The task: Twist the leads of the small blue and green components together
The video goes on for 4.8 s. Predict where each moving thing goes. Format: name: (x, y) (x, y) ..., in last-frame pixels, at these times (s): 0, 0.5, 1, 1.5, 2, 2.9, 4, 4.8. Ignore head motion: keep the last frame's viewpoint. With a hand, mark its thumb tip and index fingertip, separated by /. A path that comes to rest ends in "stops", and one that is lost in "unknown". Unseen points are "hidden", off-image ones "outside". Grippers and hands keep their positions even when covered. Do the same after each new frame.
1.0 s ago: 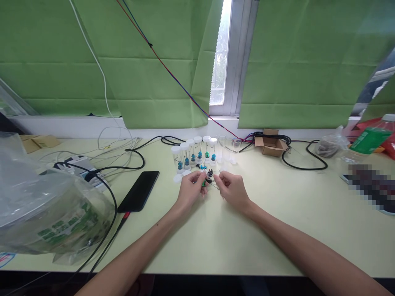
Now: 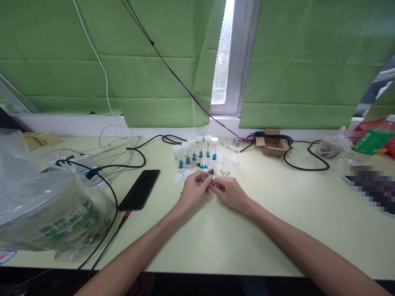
left hand: (214, 176)/(212, 180) (215, 177)/(213, 181) (214, 176)/(210, 179) (220, 181)/(215, 183) (218, 184)/(216, 182) (213, 178)/(214, 177) (207, 172)/(207, 177) (209, 173)/(207, 180)
right hand: (213, 186)/(213, 193) (215, 188)/(212, 194) (216, 175)/(216, 184) (214, 176)/(216, 181) (219, 172)/(222, 179) (215, 181)/(219, 188) (217, 177)/(213, 175) (211, 183)/(206, 173)

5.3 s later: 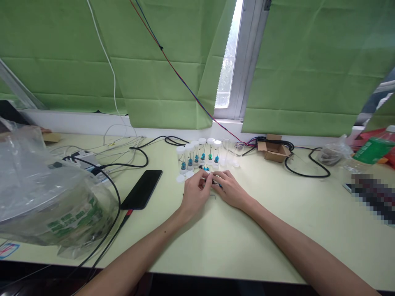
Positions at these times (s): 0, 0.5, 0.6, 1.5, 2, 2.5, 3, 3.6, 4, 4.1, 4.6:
left hand: (213, 176)/(211, 183) (213, 177)/(212, 183) (214, 177)/(212, 183) (217, 180)/(214, 187) (215, 181)/(214, 185) (214, 180)/(214, 183) (216, 181)/(216, 185) (215, 184)/(214, 192) (214, 187)/(214, 192) (214, 187)/(213, 193) (216, 184)/(213, 193)
right hand: (213, 185)/(207, 180) (212, 187)/(208, 182) (212, 187)/(208, 182) (218, 178)/(213, 173) (218, 179)/(214, 178) (218, 180)/(215, 181) (217, 184)/(213, 184) (218, 183)/(215, 182) stops

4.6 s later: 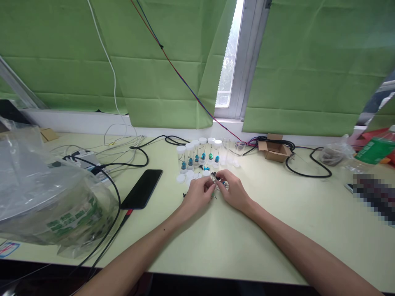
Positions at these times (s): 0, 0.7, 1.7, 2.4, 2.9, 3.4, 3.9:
left hand: (216, 184)/(213, 193) (214, 174)/(211, 181) (218, 179)/(215, 181) (220, 182)/(219, 185) (220, 180)/(217, 182) (214, 173)/(212, 178) (212, 171)/(210, 176)
right hand: (218, 181)/(216, 179) (216, 184)/(213, 183) (218, 188)/(214, 188) (218, 188)/(214, 187) (219, 185)/(215, 183) stops

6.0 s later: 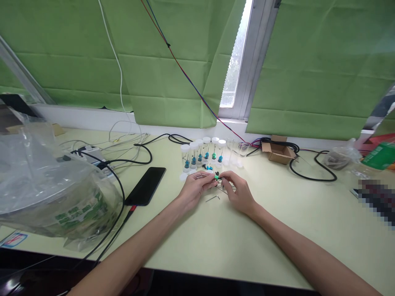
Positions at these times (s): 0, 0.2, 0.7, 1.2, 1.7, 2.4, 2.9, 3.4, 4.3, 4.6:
left hand: (216, 174)/(213, 176) (217, 175)/(214, 176) (218, 176)/(215, 178) (217, 176)/(214, 179) (218, 175)/(215, 178) (218, 176)/(215, 177) (219, 178)/(216, 179) (220, 179)/(217, 179) (222, 180)/(222, 180) (221, 179)/(222, 181)

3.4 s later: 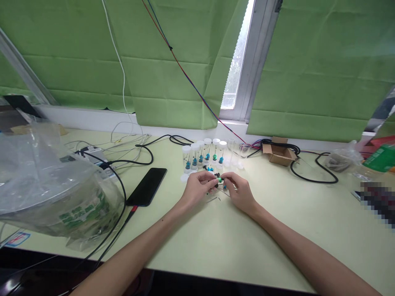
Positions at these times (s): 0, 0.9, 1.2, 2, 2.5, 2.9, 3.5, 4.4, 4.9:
small green component with metal lead: (220, 181) (220, 182) (220, 182) (216, 184) stops
left hand: (222, 180)/(218, 180) (223, 181)/(223, 181) (222, 181)/(223, 182) (222, 184)/(223, 184) (221, 185)/(224, 185) (220, 186)/(223, 186) (219, 186)/(221, 187) stops

